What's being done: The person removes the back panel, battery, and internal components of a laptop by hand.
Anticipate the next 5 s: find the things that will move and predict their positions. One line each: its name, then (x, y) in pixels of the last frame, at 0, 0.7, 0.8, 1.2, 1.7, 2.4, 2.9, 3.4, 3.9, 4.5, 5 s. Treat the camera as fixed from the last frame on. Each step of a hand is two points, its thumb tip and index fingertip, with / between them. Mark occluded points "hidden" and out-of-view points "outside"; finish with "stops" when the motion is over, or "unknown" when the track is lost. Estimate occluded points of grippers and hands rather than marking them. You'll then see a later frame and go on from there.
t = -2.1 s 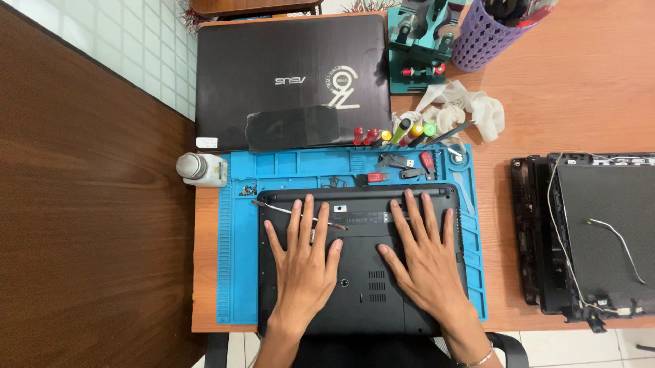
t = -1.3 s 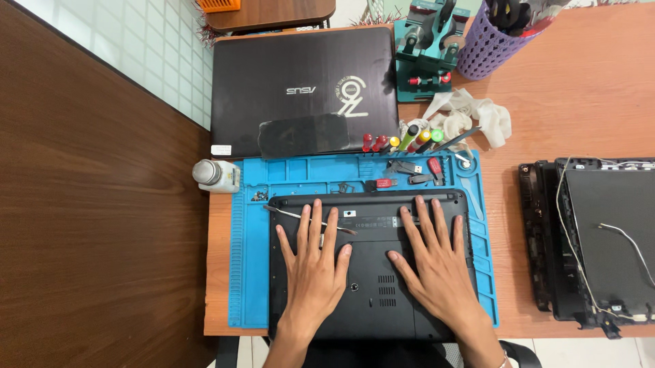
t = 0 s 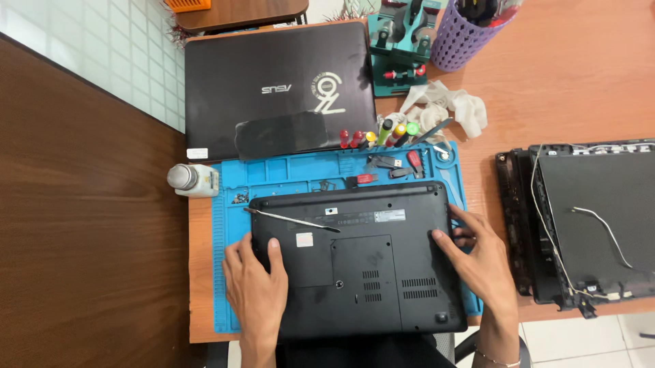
black laptop with underside vents: (356, 260) (359, 257) (359, 258) (358, 247) (362, 233) stops
thin metal pry tool: (293, 220) (293, 220) (293, 220) (293, 220) (293, 220) (303, 190) (296, 196) (288, 204) (297, 196) stops
left hand: (274, 243)/(248, 237) (272, 236)/(253, 232) (271, 236)/(252, 230) (272, 226)/(252, 220) (275, 213)/(260, 204) (308, 194)/(310, 191) (308, 193)/(307, 194) (296, 207)/(311, 206) (314, 200)/(318, 204) stops
right hand: (434, 235)/(451, 205) (443, 236)/(455, 203) (443, 235)/(454, 203) (441, 224)/(453, 192) (445, 210)/(458, 180) (373, 229)/(366, 196) (369, 227)/(364, 203) (371, 225)/(366, 204) (366, 228)/(365, 207) (358, 218)/(374, 208) (359, 215)/(372, 210)

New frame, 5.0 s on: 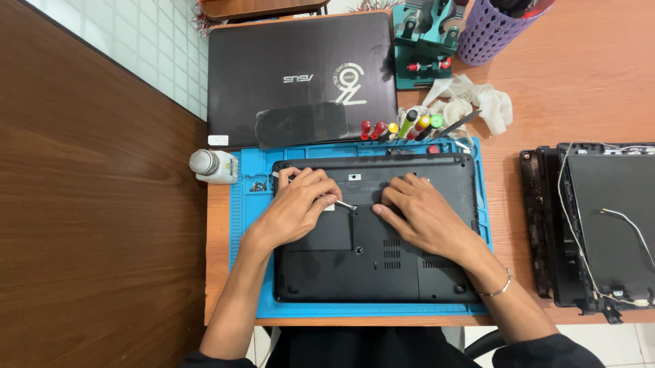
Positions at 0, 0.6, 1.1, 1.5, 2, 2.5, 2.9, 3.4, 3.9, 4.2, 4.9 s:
thin metal pry tool: (314, 192) (317, 193) (312, 151) (312, 158) (305, 156) (305, 156) hidden hidden hidden hidden hidden
black L-shaped laptop access panel: (372, 262) (372, 266) (371, 265) (372, 263) (370, 259) (370, 257) (371, 238) (375, 233) (378, 234) (379, 242) (385, 248)
left hand: (332, 197)/(334, 202) (332, 194)/(333, 199) (319, 148)/(323, 146) (325, 151)/(328, 150) (268, 156)/(278, 152) (288, 230)/(292, 231) (284, 231)/(288, 239) (288, 225)/(290, 232) (289, 223)/(292, 233) (291, 223)/(295, 234) (303, 225)/(306, 232)
right hand: (376, 211)/(389, 206) (378, 210)/(395, 211) (402, 223)/(386, 210) (402, 222)/(386, 210) (403, 220)/(387, 209) (409, 209)/(394, 202) (418, 193)/(405, 180) (425, 181)/(410, 178) (405, 212)/(415, 189) (403, 205)/(423, 198) (401, 192)/(432, 208)

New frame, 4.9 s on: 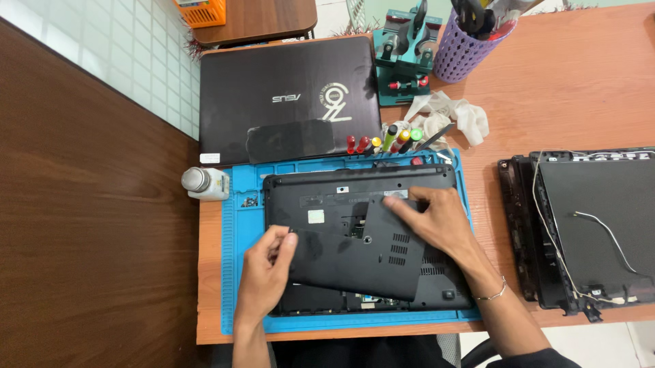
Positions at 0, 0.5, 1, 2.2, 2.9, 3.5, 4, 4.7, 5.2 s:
black L-shaped laptop access panel: (375, 255) (374, 247) (371, 248) (370, 247) (373, 239) (378, 230) (388, 230) (376, 240) (375, 237)
left hand: (295, 237)/(298, 244) (298, 227)/(297, 210) (319, 221)/(285, 197) (309, 216)/(276, 192) (324, 215)/(281, 190) (300, 224)/(291, 213) (328, 248)/(295, 223) (306, 212)/(294, 217) (351, 218)/(301, 184)
right hand: (389, 201)/(419, 215) (397, 190)/(414, 212) (402, 186)/(411, 204) (405, 184)/(410, 209) (413, 180)/(411, 206) (424, 173)/(415, 195) (432, 167)/(424, 191) (418, 179)/(414, 204) (416, 179)/(411, 204)

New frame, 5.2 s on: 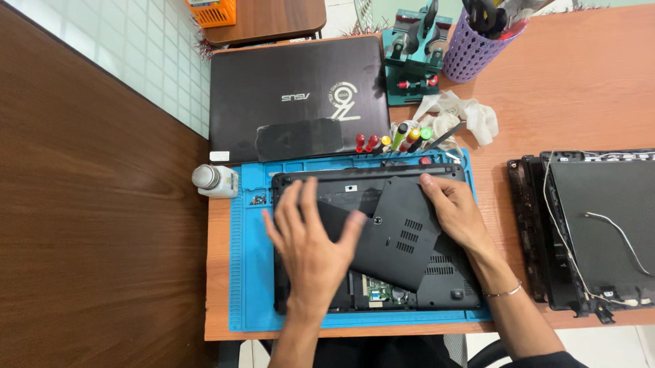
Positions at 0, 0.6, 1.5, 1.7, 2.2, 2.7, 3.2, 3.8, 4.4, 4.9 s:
black L-shaped laptop access panel: (383, 236) (392, 233) (390, 230) (393, 232) (395, 237) (392, 243) (391, 241) (389, 224) (412, 216) (402, 223)
left hand: (360, 216)/(311, 182) (360, 215)/(315, 177) (301, 219)/(300, 215) (305, 221)/(305, 218) (308, 226)/(307, 221) (302, 230)/(301, 225) (302, 230)/(301, 226) (301, 224)/(298, 219) (309, 228)/(319, 217) (321, 234)/(315, 217)
right hand: (424, 179)/(420, 203) (435, 174)/(429, 200) (450, 196)/(441, 190) (449, 189)/(443, 186) (435, 198)/(445, 200) (452, 183)/(442, 205) (452, 191)/(439, 200) (447, 226)/(450, 189) (474, 229)/(478, 215) (465, 239)/(466, 203)

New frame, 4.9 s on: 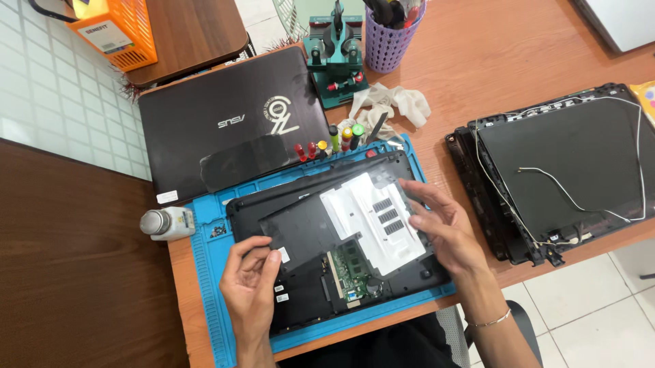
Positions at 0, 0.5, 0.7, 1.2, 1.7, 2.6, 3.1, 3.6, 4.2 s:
black L-shaped laptop access panel: (353, 223) (382, 215) (428, 187) (544, 38) (506, 64) (503, 65) (502, 66) (507, 60) (507, 60)
left hand: (277, 254)/(268, 239) (285, 226)/(278, 208) (322, 182)/(314, 159) (469, 27)/(467, 11) (440, 66)/(433, 60) (434, 68)/(425, 58) (433, 71)/(422, 61) (448, 72)/(443, 55) (301, 183)/(292, 205)
right hand: (414, 223)/(408, 188) (454, 214)/(446, 177) (505, 184)/(494, 148) (598, 30)/(581, 15) (563, 49)/(543, 42) (561, 53)/(543, 42) (565, 52)/(545, 42) (567, 47)/(557, 30) (471, 159)/(454, 136)

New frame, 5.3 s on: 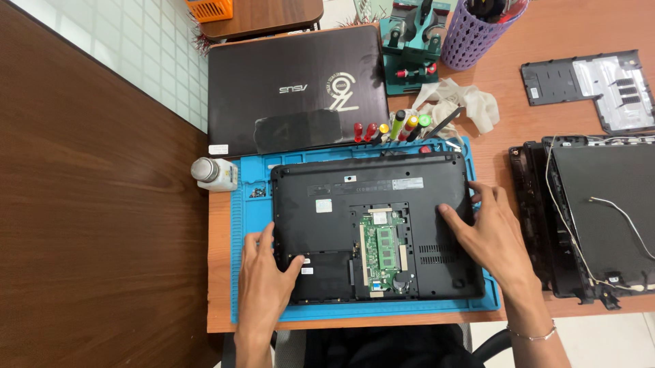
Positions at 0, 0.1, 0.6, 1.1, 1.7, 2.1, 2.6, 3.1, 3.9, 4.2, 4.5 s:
left hand: (301, 259)/(270, 223) (299, 261)/(270, 229) (303, 254)/(278, 235) (307, 240)/(277, 234) (286, 206)/(272, 201) (303, 203)/(272, 190) (310, 202)/(276, 190) (291, 218)/(276, 203) (343, 310)/(335, 293) (347, 314)/(343, 301) (349, 316)/(341, 302)
right hand: (443, 209)/(473, 186) (445, 208)/(472, 187) (457, 205)/(471, 186) (460, 203)/(469, 189) (460, 185)/(460, 174) (463, 177)/(459, 165) (476, 172)/(462, 165) (482, 199)/(469, 183) (387, 312)/(388, 288) (382, 314)/(385, 296) (377, 315)/(389, 299)

